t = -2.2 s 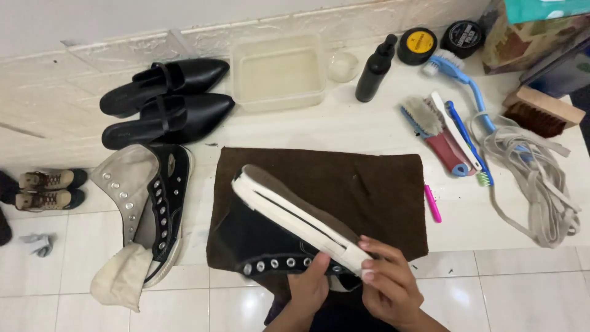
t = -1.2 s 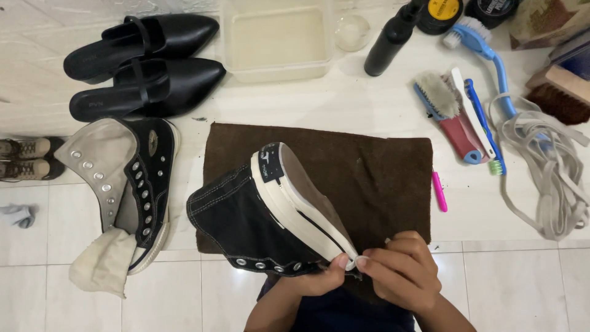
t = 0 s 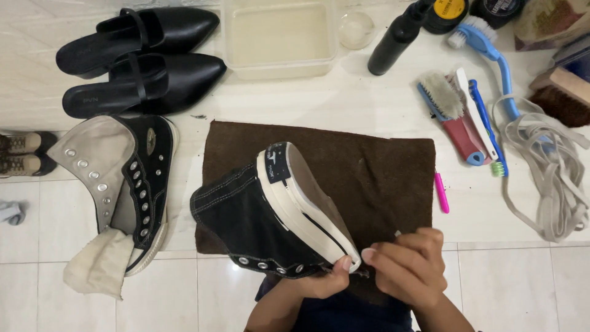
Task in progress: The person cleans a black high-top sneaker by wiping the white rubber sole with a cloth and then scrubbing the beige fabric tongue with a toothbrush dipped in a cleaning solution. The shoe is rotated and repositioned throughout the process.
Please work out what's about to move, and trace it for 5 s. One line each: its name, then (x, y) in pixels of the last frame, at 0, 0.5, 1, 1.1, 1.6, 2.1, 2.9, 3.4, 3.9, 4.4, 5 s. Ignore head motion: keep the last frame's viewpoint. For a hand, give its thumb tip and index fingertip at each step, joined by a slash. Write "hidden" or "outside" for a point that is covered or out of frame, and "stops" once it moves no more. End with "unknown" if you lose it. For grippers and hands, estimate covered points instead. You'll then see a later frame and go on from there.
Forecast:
black high-top sneaker: (269, 218) (272, 216) (273, 216) (274, 215) (271, 209) (330, 205) (335, 203) stops
small white wipe cloth: (397, 236) (394, 242) (395, 241) (395, 242) (398, 242) (386, 243) (384, 228) (385, 222) (380, 234) (388, 221) (384, 231)
left hand: (349, 266)/(346, 240) (349, 261)/(340, 243) (350, 261)/(334, 234) (350, 263)/(344, 245) (346, 258)/(343, 228) (349, 236)/(346, 195) (352, 233)/(354, 197) (355, 234)/(357, 196) (355, 235)/(356, 194) stops
right hand: (380, 245)/(368, 251) (376, 255)/(365, 259) (376, 255)/(366, 260) (377, 262)/(363, 262) (382, 254)/(371, 262) (366, 262)/(357, 260) (363, 252)/(352, 251) (372, 241)/(358, 242) (369, 250)/(355, 253) (371, 236)/(359, 240) (373, 255)/(355, 252)

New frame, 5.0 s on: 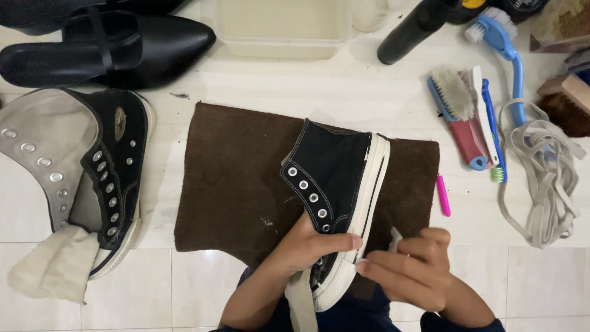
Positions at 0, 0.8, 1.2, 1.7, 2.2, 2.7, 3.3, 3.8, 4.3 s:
black high-top sneaker: (337, 204) (336, 202) (336, 201) (336, 200) (338, 201) (349, 201) stops
small white wipe cloth: (395, 239) (396, 226) (394, 229) (387, 234) (387, 248) (412, 259) (414, 264) stops
left hand: (360, 240)/(355, 189) (359, 239)/(356, 190) (358, 237)/(353, 193) (352, 230)/(354, 193) (354, 234)/(359, 199) (384, 244)/(380, 215) (389, 246)/(382, 211) (391, 246)/(380, 225) (389, 246)/(377, 206)
right hand: (382, 265)/(360, 260) (383, 239)/(366, 244) (379, 243)/(365, 253) (378, 246)/(368, 252) (376, 263)/(363, 270) (398, 273)/(389, 277) (396, 289)/(384, 281) (398, 287)/(383, 282) (395, 291)/(381, 282)

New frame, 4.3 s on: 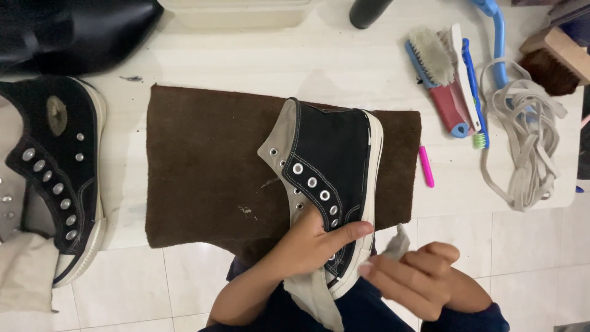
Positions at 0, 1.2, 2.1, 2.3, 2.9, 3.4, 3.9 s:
black high-top sneaker: (329, 181) (322, 186) (258, 214) (259, 215) (259, 220) (261, 220) (265, 213)
small white wipe cloth: (396, 243) (366, 255) (380, 248) (382, 247) (383, 246) (374, 241) (373, 238)
left hand: (370, 225)/(359, 184) (344, 219)/(346, 183) (335, 252)/(323, 235) (343, 251)/(330, 234) (345, 250)/(341, 235) (346, 254)/(330, 230) (344, 248)/(340, 235)
right hand: (379, 271)/(365, 262) (360, 279)/(346, 279) (375, 263)/(363, 269) (377, 262)/(365, 268) (382, 261)/(362, 267) (377, 253)/(368, 267) (371, 264)/(355, 276)

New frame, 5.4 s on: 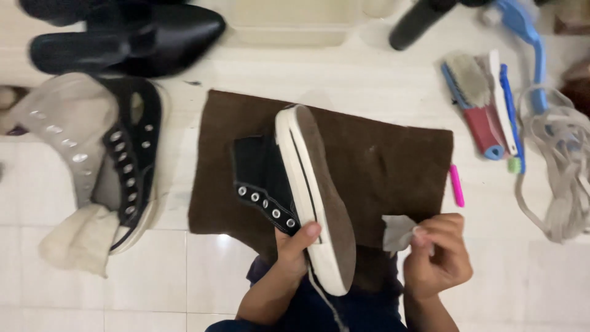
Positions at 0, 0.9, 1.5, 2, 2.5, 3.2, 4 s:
black high-top sneaker: (295, 194) (294, 208) (301, 209) (310, 209) (322, 254) (329, 234) (274, 240)
small white wipe cloth: (399, 232) (426, 193) (424, 184) (414, 172) stops
left hand: (317, 225)/(310, 192) (261, 247)/(284, 188) (271, 258)/(288, 206) (296, 289)/(305, 239) (324, 318)/(317, 246) (276, 327)/(205, 253) outside/(238, 308)
right hand: (421, 230)/(418, 236) (452, 186)/(461, 186) (437, 185)/(458, 168) (377, 287)/(397, 210) outside/(418, 229) (299, 293)/outside (305, 323)/(331, 295)

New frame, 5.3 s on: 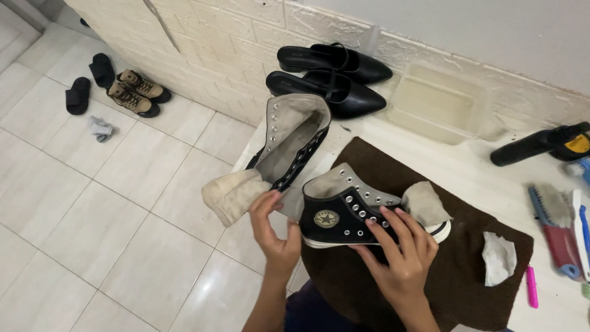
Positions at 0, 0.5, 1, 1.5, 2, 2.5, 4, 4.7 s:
black high-top sneaker: (364, 212) (356, 212) (360, 230) (418, 275) stops
black high-top sneaker: (281, 149) (281, 149) (279, 149) (351, 136) (462, 205) (468, 219) (529, 268) (513, 281)
left hand: (291, 218)/(282, 196) (279, 195)/(265, 189) (284, 182)/(277, 183) (296, 195)/(279, 198) (394, 220)/(385, 217) (406, 232)/(424, 206) (443, 272)/(404, 206) (432, 273)/(402, 204)
right hand: (355, 236)/(370, 221) (350, 235)/(367, 221) (358, 248)/(365, 240) (402, 252)/(434, 220) (524, 261)/outside (547, 257)/(565, 228) outside outside

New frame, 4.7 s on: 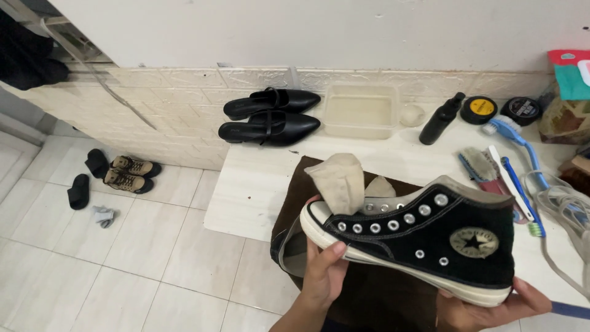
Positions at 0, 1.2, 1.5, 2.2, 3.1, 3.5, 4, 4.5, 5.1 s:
black high-top sneaker: (419, 235) (387, 216) (384, 215) (388, 234) (390, 242) (400, 264) (397, 274) (422, 267) (434, 281)
left hand: (342, 246)/(321, 199) (366, 254)/(308, 229) (365, 252)/(308, 228) (353, 257)/(336, 221) (311, 237)/(327, 215) (314, 251)/(335, 230) (301, 257)/(328, 239) (322, 213)/(342, 205) (361, 236)/(348, 214)
right hand: (475, 256)/(512, 284) (381, 257)/(382, 251) (383, 250)/(381, 256) (369, 284)/(378, 277) (419, 277)/(415, 275) (468, 310)/(485, 303) (493, 300)/(461, 252) outside/(475, 287) outside/(559, 320)

